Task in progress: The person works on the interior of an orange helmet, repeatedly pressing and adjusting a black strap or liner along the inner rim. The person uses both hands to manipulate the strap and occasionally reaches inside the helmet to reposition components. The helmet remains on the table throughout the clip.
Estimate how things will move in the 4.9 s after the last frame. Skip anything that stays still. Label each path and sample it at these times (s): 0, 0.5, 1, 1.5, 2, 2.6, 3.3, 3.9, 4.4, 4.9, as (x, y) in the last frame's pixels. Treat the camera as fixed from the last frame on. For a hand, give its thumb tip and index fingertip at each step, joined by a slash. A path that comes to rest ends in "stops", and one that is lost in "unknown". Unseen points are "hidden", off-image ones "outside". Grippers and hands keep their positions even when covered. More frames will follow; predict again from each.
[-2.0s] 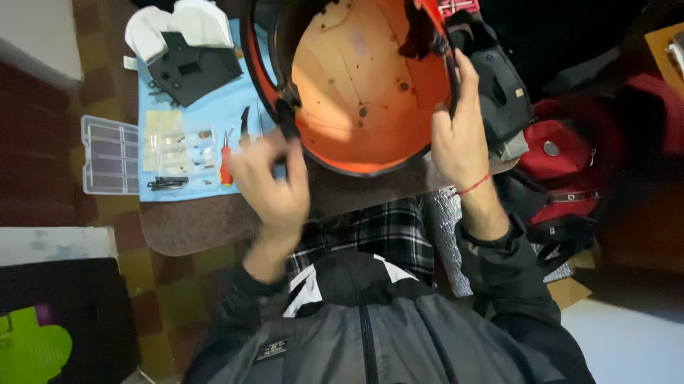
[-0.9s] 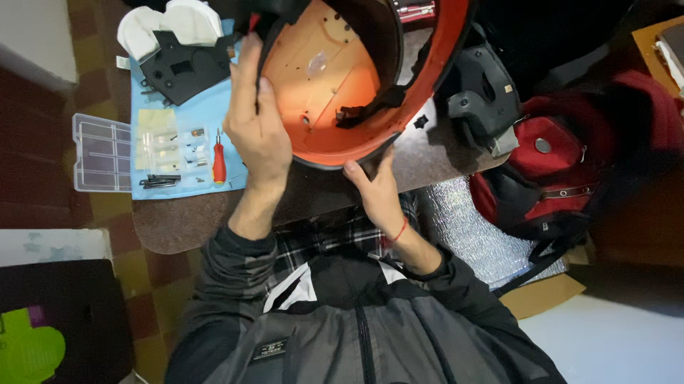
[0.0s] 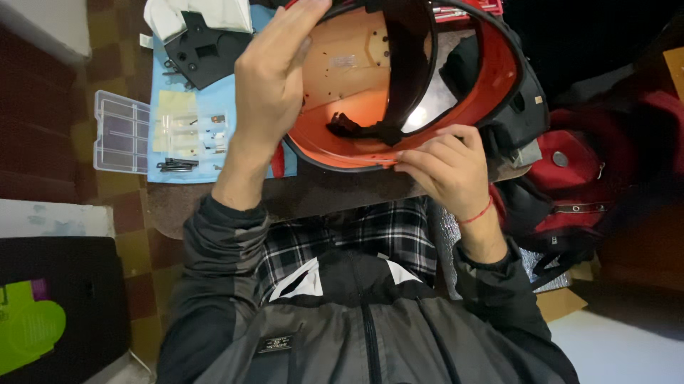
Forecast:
orange helmet shell: (390, 73) (388, 71) (381, 76) (375, 72) (380, 71) (383, 69) (381, 71) (383, 71) (385, 67) (378, 65)
left hand: (300, 37)/(323, 5) (323, 58)/(349, 47) (343, 155)/(332, 157) (338, 153)/(331, 156) (359, 163)/(365, 149) (348, 147)/(345, 142) (344, 147)/(346, 138) (348, 154)/(337, 126) (323, 74)/(323, 73) (298, 69)/(303, 69)
right hand: (394, 160)/(402, 156) (395, 161)/(393, 147) (391, 154)/(399, 143) (399, 146)/(396, 135) (397, 154)/(397, 134) (394, 149)/(397, 133) (391, 146)/(387, 134) (400, 132)/(396, 127) (395, 134)/(395, 128) (394, 147)/(393, 139)

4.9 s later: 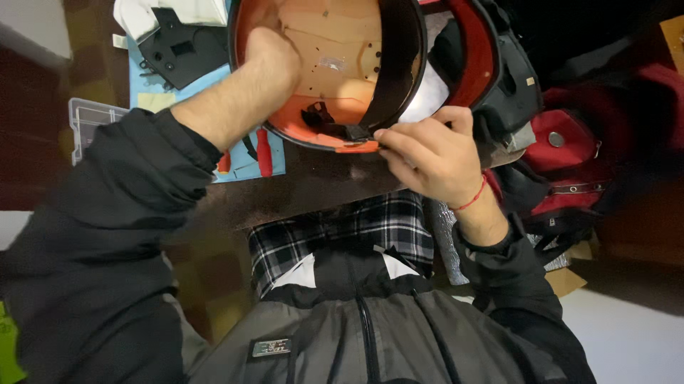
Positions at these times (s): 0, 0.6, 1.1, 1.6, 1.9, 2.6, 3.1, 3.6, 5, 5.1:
orange helmet shell: (363, 55) (361, 57) (355, 57) (368, 71) (369, 69) (368, 64) (358, 67) (358, 65) (347, 73) (345, 73)
left hand: (283, 63)/(288, 62) (264, 65)/(274, 64) (269, 86)/(266, 76) (269, 87)/(269, 92) (275, 81)/(275, 68) (275, 72)/(275, 53) (278, 109)/(265, 97) (300, 122)/(264, 119) (292, 160)/(292, 159) (289, 164)/(287, 162)
right hand: (384, 142)/(382, 135) (396, 126)/(390, 122) (408, 123)/(400, 117) (402, 149)/(400, 135) (406, 129)/(396, 126) (411, 126)/(399, 124) (395, 116)/(391, 116) (410, 95)/(403, 89) (378, 139)/(384, 139) (375, 145)/(382, 141)

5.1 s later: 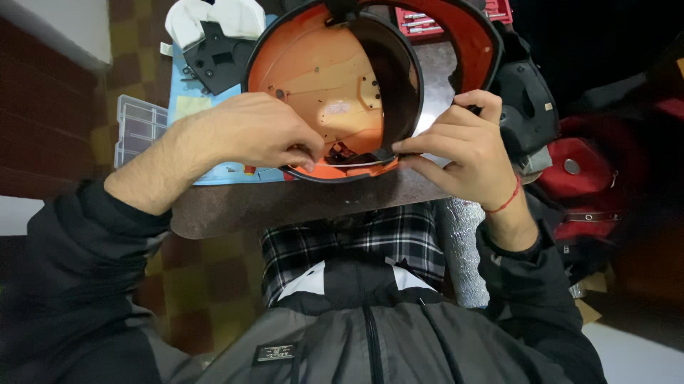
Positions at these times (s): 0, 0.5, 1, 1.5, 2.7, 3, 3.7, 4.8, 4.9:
orange helmet shell: (372, 85) (371, 86) (370, 86) (378, 81) (394, 67) (399, 66) (418, 63) (412, 63) (411, 63)
left hand: (312, 166)/(309, 165) (311, 171)/(302, 171) (311, 194)/(295, 171) (307, 169)/(292, 161) (293, 116)/(314, 126) (317, 122)/(313, 132) (390, 152)/(389, 137) (386, 131)/(386, 133) (386, 133)/(387, 133)
right hand: (395, 152)/(402, 149) (394, 156)/(400, 154) (390, 163)/(398, 158) (399, 159)/(404, 151) (395, 147)/(410, 140) (393, 145)/(408, 144) (403, 136)/(414, 136) (409, 128)/(412, 111) (410, 128)/(412, 115)

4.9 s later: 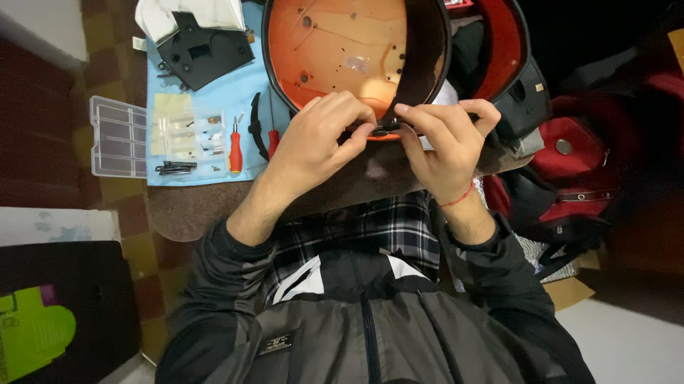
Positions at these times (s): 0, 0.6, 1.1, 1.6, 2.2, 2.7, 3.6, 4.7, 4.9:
left hand: (373, 124)/(374, 125) (369, 130)/(370, 129) (371, 132)/(371, 131) (359, 126)/(363, 123) (360, 123)/(361, 133) (362, 124)/(362, 135) (349, 119)/(361, 124) (364, 128)/(365, 131) (365, 129)/(366, 132)
right hand: (398, 118)/(398, 105) (391, 127)/(389, 129) (387, 132)/(389, 130) (392, 129)/(392, 116) (391, 131)/(394, 120) (388, 131)/(391, 121) (388, 136)/(400, 112) (387, 132)/(389, 123) (386, 135)/(389, 126)

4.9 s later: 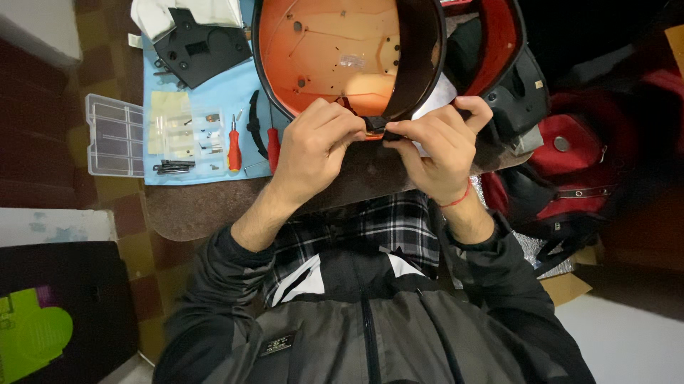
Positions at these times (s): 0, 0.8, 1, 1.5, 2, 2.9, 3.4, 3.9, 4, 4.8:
right hand: (386, 133)/(389, 125) (382, 136)/(388, 126) (382, 136)/(387, 126) (385, 126)/(389, 116) (383, 134)/(384, 126) (393, 142)/(396, 131) (385, 142)/(382, 135) (395, 143)/(395, 133) (393, 143)/(394, 134) (380, 142)/(381, 134)

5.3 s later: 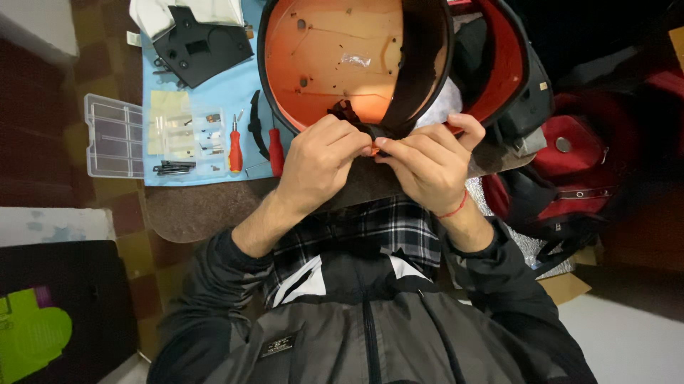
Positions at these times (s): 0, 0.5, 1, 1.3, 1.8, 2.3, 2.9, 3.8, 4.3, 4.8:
left hand: (367, 137)/(368, 145) (371, 137)/(371, 144) (363, 134)/(363, 138) (366, 138)/(366, 137) (364, 142)/(364, 141) (369, 141)/(364, 143) (362, 133)/(362, 146) (359, 138)/(356, 143) (351, 142)/(349, 147) (375, 111)/(369, 119)
right hand: (379, 150)/(379, 143) (378, 145)/(380, 136) (392, 145)/(391, 136) (394, 148)/(396, 138) (393, 145)/(395, 129) (385, 145)/(388, 136) (377, 146)/(379, 137) (382, 161)/(392, 136) (443, 146)/(442, 145) (433, 161)/(424, 163)

